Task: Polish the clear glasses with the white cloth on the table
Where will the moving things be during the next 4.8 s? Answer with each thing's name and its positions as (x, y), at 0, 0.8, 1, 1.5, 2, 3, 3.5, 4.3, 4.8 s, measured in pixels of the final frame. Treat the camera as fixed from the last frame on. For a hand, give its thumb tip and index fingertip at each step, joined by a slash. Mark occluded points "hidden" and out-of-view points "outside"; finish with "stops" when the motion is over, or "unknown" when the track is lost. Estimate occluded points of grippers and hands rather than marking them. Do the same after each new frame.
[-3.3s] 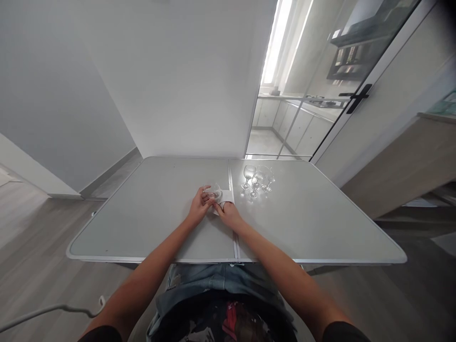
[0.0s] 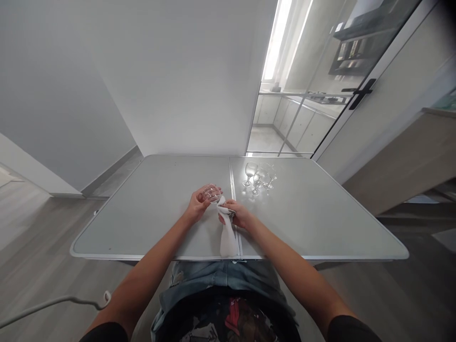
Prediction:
white cloth: (227, 228) (224, 216) (223, 221) (223, 219) (223, 196) (219, 200) (220, 201) (222, 198) (220, 202)
clear stemmed glass: (213, 195) (213, 194) (212, 194) (211, 192) (206, 188) (206, 195) stops
left hand: (210, 201)/(215, 186) (214, 199)/(211, 183) (211, 199)/(213, 186) (211, 199)/(209, 182) (209, 197)/(201, 181) (215, 195)/(214, 193) stops
right hand: (221, 203)/(222, 210) (220, 202)/(224, 205) (218, 201)/(222, 208) (225, 192)/(227, 200) (233, 186)/(229, 186) (223, 194)/(222, 198) (220, 196)/(220, 198) (225, 193)/(223, 193) (223, 195)/(220, 197)

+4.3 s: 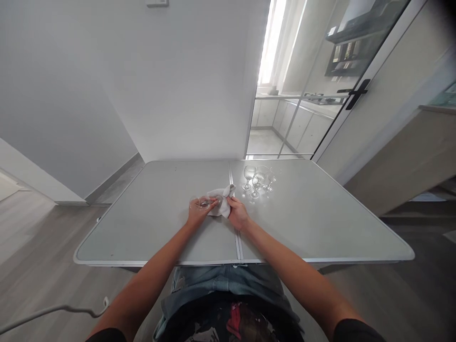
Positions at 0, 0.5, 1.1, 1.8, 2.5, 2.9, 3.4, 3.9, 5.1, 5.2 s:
white cloth: (221, 202) (220, 206) (220, 206) (222, 228) (224, 229) (239, 224) (273, 215) (269, 212) (242, 237) (242, 237)
clear stemmed glass: (205, 202) (203, 200) (203, 202) (201, 197) (219, 203) (243, 200) (271, 193) (268, 193) stops
left hand: (216, 201)/(215, 200) (215, 200)/(213, 199) (215, 200)/(214, 199) (210, 196)/(209, 197) (220, 206)/(220, 203) (221, 207)/(223, 197) (225, 210)/(224, 217) (225, 210)/(223, 217) (223, 220)/(221, 223) (223, 220)/(221, 223)
right hand: (225, 197)/(222, 197) (222, 199)/(220, 201) (220, 202)/(219, 203) (225, 206)/(227, 220) (218, 209)/(218, 208) (237, 203)/(233, 203) (271, 193)/(270, 198) (265, 192)/(265, 196) (226, 215)/(228, 219) (226, 215)/(228, 219)

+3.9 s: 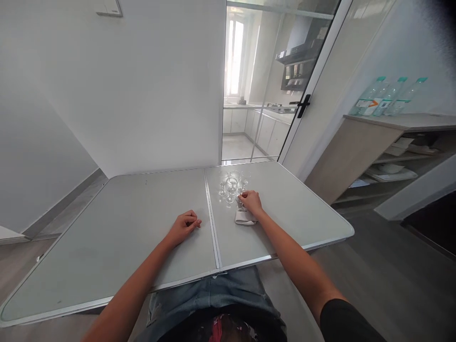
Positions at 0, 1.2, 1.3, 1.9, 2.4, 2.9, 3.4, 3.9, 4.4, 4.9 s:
white cloth: (245, 216) (221, 245) (221, 245) (221, 246) (222, 244) (249, 223) (242, 218) (183, 244) (156, 238) (160, 239)
clear stemmed glass: (242, 198) (237, 198) (237, 198) (237, 198) (237, 198) (237, 198) (241, 195) (171, 214) (145, 212) (144, 213)
clear stemmed glass: (227, 196) (227, 196) (227, 196) (227, 196) (227, 196) (227, 196) (225, 193) (130, 212) (127, 215) (125, 215)
left hand: (201, 220)/(200, 229) (201, 231)/(199, 234) (201, 231)/(199, 234) (201, 231)/(200, 235) (202, 230)/(200, 235) (230, 204)/(221, 200) (235, 197)/(235, 202) (132, 210)/(136, 213) (128, 215)/(132, 217) (130, 218)/(123, 216)
right hand: (240, 196)/(240, 200) (204, 225)/(206, 229) (204, 225)/(207, 229) (204, 226)/(206, 229) (207, 220)/(210, 227) (242, 199)/(247, 197) (243, 197)/(242, 198) (174, 214)/(174, 217) (146, 215)/(147, 217) (148, 219)/(152, 213)

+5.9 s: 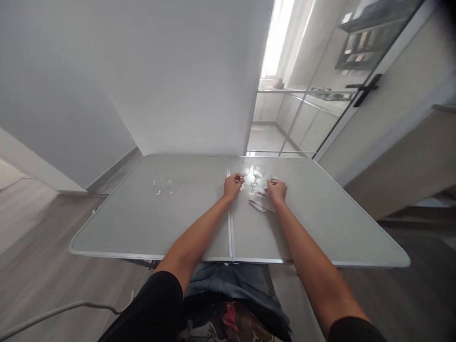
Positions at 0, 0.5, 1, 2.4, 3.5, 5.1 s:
white cloth: (262, 202) (196, 212) (169, 223) (207, 208) (241, 179) hidden
clear stemmed glass: (240, 178) (153, 199) (143, 200) (143, 192) stops
clear stemmed glass: (272, 181) (198, 189) (162, 199) (159, 193) stops
clear stemmed glass: (256, 179) (256, 179) (256, 179) (201, 186) (183, 196) (183, 196)
left hand: (243, 182)/(244, 180) (157, 199)/(157, 198) (150, 203)/(149, 201) (254, 256)/(251, 254) (230, 194)/(227, 199) (200, 207)/(187, 200)
right hand: (270, 183)/(269, 183) (192, 188)/(192, 189) (160, 203)/(162, 205) (196, 185)/(201, 193) (241, 174)/(243, 173) unknown

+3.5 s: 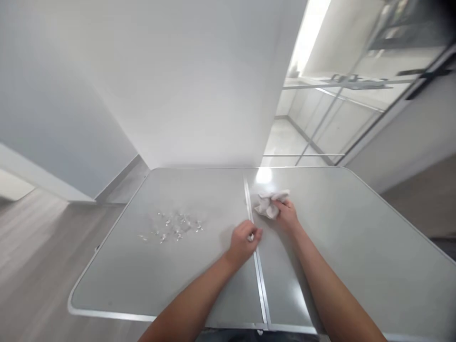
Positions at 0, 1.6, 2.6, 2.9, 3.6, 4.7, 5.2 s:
white cloth: (270, 204) hidden (277, 217) (272, 225) (269, 222) (270, 221) (276, 216)
clear stemmed glass: (197, 224) (197, 224) (256, 216) (260, 222) (259, 220) (261, 220) (262, 215)
left hand: (260, 231)/(257, 236) (221, 246)/(205, 237) (254, 225)/(249, 213) (256, 229)/(254, 216) stops

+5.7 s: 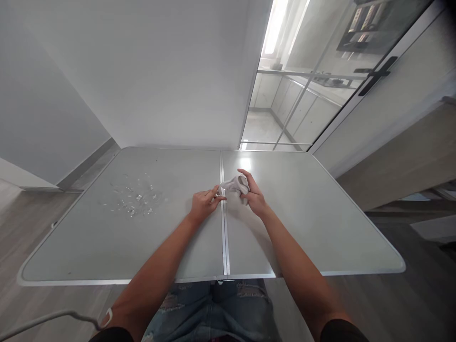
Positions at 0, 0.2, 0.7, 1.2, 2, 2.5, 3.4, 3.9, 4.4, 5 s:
white cloth: (238, 187) (238, 191) (238, 192) (234, 190) (240, 181) (223, 192) (218, 187) (232, 193) (230, 192) (228, 190)
clear stemmed glass: (230, 189) (231, 194) (231, 194) (228, 191) (230, 190) hidden hidden (231, 198) (226, 190) (224, 194)
left hand: (224, 198)/(221, 187) (226, 201)/(224, 191) (227, 200)/(224, 191) (225, 200)/(221, 190) (227, 198)/(223, 194) (219, 198)/(214, 202) (219, 196)/(220, 197) (224, 204)/(228, 198) (220, 192)/(222, 194) (221, 199)/(222, 200)
right hand: (243, 196)/(240, 171) (243, 198)/(237, 177) (240, 197)/(237, 179) (236, 194)/(242, 192) (243, 182)/(233, 180) (223, 202)/(212, 187) (221, 197)/(217, 179) (234, 187)/(234, 197) unknown

